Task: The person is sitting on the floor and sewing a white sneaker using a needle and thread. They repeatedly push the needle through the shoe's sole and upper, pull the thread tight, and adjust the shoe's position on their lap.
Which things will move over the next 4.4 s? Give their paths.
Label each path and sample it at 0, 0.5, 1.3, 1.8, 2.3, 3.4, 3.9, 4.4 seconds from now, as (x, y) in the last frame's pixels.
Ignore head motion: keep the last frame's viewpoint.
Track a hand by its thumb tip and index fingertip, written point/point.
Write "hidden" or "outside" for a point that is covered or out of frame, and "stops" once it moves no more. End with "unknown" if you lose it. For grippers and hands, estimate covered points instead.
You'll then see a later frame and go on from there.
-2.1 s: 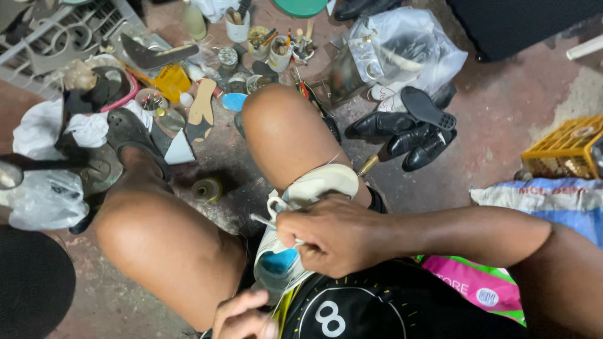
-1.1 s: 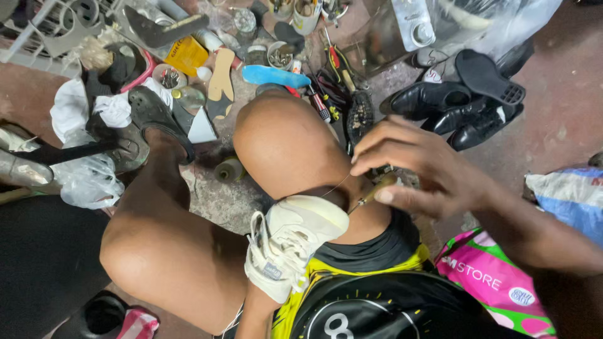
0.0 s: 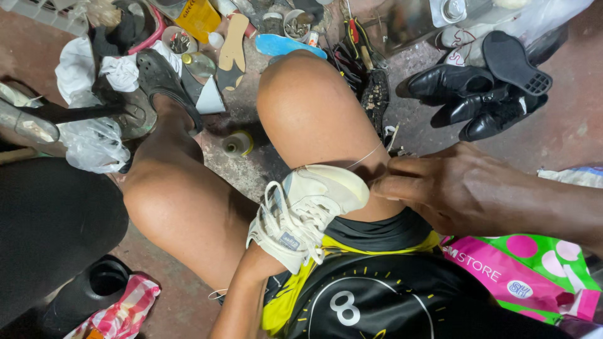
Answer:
white sneaker: (303, 212) (297, 209) (293, 217) (304, 208) (318, 195) (314, 194) (317, 193) (322, 192)
wooden-handled sewing awl: (386, 186) (378, 176) (407, 161) (415, 177) (412, 205) (443, 187) (432, 188) (422, 188)
white sewing thread: (364, 157) (359, 155) (378, 177) (385, 190) (369, 151) (385, 211) (385, 208) (391, 187)
left hand: (315, 237)/(310, 219) (306, 234)/(306, 224) (295, 246)/(291, 224) (326, 249)/(315, 242) (390, 210)/(394, 199) (383, 212)/(390, 156) (401, 218)/(384, 151) (345, 234)/(353, 206)
right hand: (415, 200)/(378, 188) (395, 198)/(366, 177) (392, 184)/(428, 152) (407, 186)/(433, 165) (416, 252)/(399, 211) (406, 205)/(397, 203) (497, 42)/(495, 42) (411, 207)/(393, 157)

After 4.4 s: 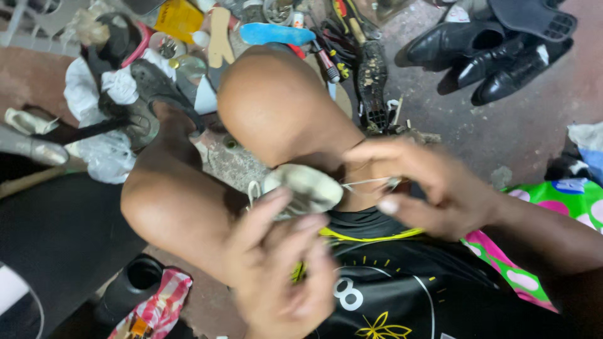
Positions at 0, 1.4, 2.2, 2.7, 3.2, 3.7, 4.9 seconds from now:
white sneaker: (294, 196) (312, 189) (311, 185) (304, 192) (290, 209) (289, 209) (293, 212)
wooden-handled sewing awl: (396, 182) (382, 139) (367, 139) (359, 156) (335, 167) (332, 161) (342, 159)
white sewing thread: (365, 184) (243, 290) (248, 266) (355, 152) (326, 178) (324, 178) (331, 178)
left hand: (311, 240)/(301, 218) (223, 307)/(231, 328) (302, 231)/(288, 237) (293, 237)/(293, 235) (280, 247)/(289, 232) (278, 246)/(286, 233) (295, 247)/(300, 234)
right hand: (388, 202)/(362, 153) (350, 169)/(349, 132) (342, 166)/(332, 125) (332, 189)/(314, 140) (320, 227)/(281, 156) (308, 206)/(276, 160) (326, 209)/(301, 165)

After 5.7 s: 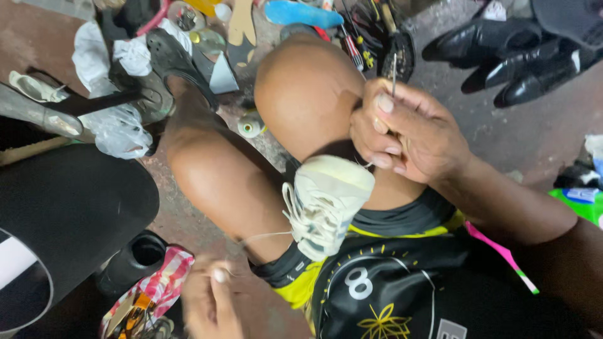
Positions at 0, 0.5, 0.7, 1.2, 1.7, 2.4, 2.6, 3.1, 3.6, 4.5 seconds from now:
white sneaker: (325, 202) (315, 198) (302, 223) (291, 238) (296, 228) (304, 219) (308, 215) (324, 211) (351, 202) (341, 216)
wooden-handled sewing awl: (392, 102) (443, 123) (422, 140) (305, 241) (311, 234) (322, 224) (333, 219) (351, 207) (386, 202) (404, 192)
white sewing thread: (266, 235) (363, 166) (355, 191) (376, 180) (367, 181) (371, 179) (371, 177) (396, 163) (389, 169) (390, 169)
left hand: (227, 262)/(225, 257) (341, 208)/(282, 148) (291, 250)/(268, 161) (280, 274)/(275, 175) (294, 266)/(276, 178) (281, 249)/(282, 164) (305, 245)/(298, 165) (330, 232)/(313, 155) (377, 212)/(347, 158) (342, 214)/(315, 151)
right hand: (388, 102)/(387, 130) (474, 89)/(429, 126) (420, 123)/(392, 131) (330, 241)/(297, 236) (340, 241)/(301, 230) (345, 239)/(315, 218) (356, 240)/(327, 214) (380, 224)/(352, 199) (437, 218)/(388, 195) (423, 205)/(397, 177)

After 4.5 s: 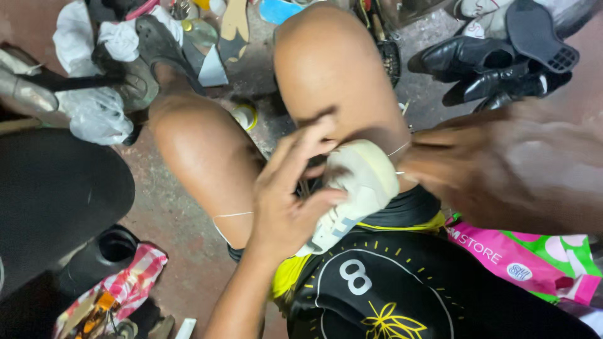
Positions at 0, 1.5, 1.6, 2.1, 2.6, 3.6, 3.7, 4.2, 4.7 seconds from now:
white sneaker: (351, 193) (340, 176) (340, 174) (334, 168) (344, 164) (325, 175) (324, 175) (322, 170) (319, 168)
wooden-handled sewing awl: (411, 174) (425, 140) (428, 140) (441, 133) (454, 136) (430, 153) (427, 155) (422, 157) (417, 155)
white sewing thread: (398, 150) (307, 218) (309, 211) (366, 166) (410, 131) (411, 139) hidden hidden hidden
left hand: (352, 192)/(326, 123) (298, 237)/(283, 223) (290, 238)/(282, 220) (281, 278)/(285, 278) (325, 219)/(324, 206) (328, 205)/(332, 188) (329, 202)/(333, 186) (329, 198)/(334, 180) (326, 196)/(331, 179)
right hand: (429, 187)/(404, 158) (345, 202)/(334, 196) (344, 198)/(332, 195) (329, 223)/(320, 207) (335, 244)/(324, 222) (462, 171)/(429, 149) (463, 167)/(429, 147) (460, 176)/(425, 153) (442, 175)/(417, 150)

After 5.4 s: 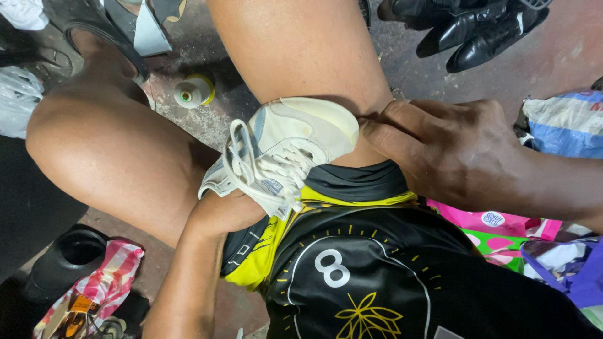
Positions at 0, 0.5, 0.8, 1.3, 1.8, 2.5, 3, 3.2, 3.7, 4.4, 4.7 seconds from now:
white sneaker: (278, 153) (285, 159) (283, 163) (280, 172) (297, 157) (367, 124) (320, 142) (319, 140) (311, 148) (313, 149) (318, 156)
wooden-handled sewing awl: hidden hidden hidden (428, 90) (423, 104) (416, 125) (506, 132) (527, 132) (491, 45) (455, 133) (433, 122)
white sewing thread: hidden hidden hidden (395, 116) (412, 112) (395, 139) (437, 147) (449, 153) (407, 162) (410, 135) (417, 132)
left hand: (291, 184)/(293, 168) (287, 189)/(289, 167) (283, 194)/(287, 173) (253, 229)/(256, 202) (397, 165)/(414, 129) (361, 145)/(354, 105) (428, 149)/(438, 76) (421, 150)/(446, 88) (430, 171)/(441, 84) (362, 177)/(373, 130) (275, 234)/(210, 208)
right hand: (393, 150)/(375, 122) (387, 167)/(385, 142) (394, 137)/(398, 117) (420, 93)/(476, 70) (424, 149)/(457, 117) (391, 154)/(390, 156) (461, 172)/(457, 173) (484, 178)/(474, 180) (451, 57)/(449, 56) (446, 127)/(407, 103) (407, 172)/(394, 96)

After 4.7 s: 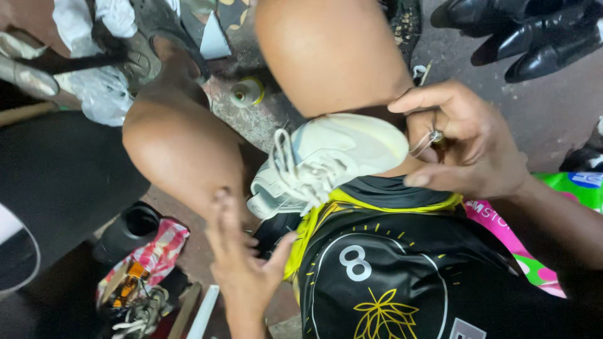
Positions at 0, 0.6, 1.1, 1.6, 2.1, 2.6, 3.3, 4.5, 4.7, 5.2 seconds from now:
white sneaker: (325, 162) (321, 158) (319, 158) (320, 154) (318, 160) (303, 161) (308, 167) (339, 155) (348, 164) (330, 164)
wooden-handled sewing awl: (436, 137) (422, 124) (418, 120) (414, 117) (425, 145) (381, 143) (374, 133) (424, 83) (426, 72) (426, 64)
white sewing thread: (420, 145) (412, 130) (203, 242) (408, 120) (404, 144) (394, 150) (380, 158) (344, 126) (394, 133) (391, 132)
left hand: (286, 230)/(229, 201) (249, 229)/(252, 222) (163, 259)/(174, 281) (254, 231)/(252, 211) (275, 197)/(272, 201) (266, 194)/(265, 212) (281, 207)/(276, 209) (400, 147)/(362, 98) (376, 188)/(335, 124) (351, 204)/(266, 155)
right hand: (408, 183)/(400, 110) (386, 151)/(388, 97) (375, 148)/(386, 107) (383, 144)/(389, 98) (394, 184)/(383, 107) (343, 182)/(337, 119) (346, 169)/(334, 116) (401, 84)/(411, 114) (415, 76)/(421, 108) (423, 57)/(420, 92)

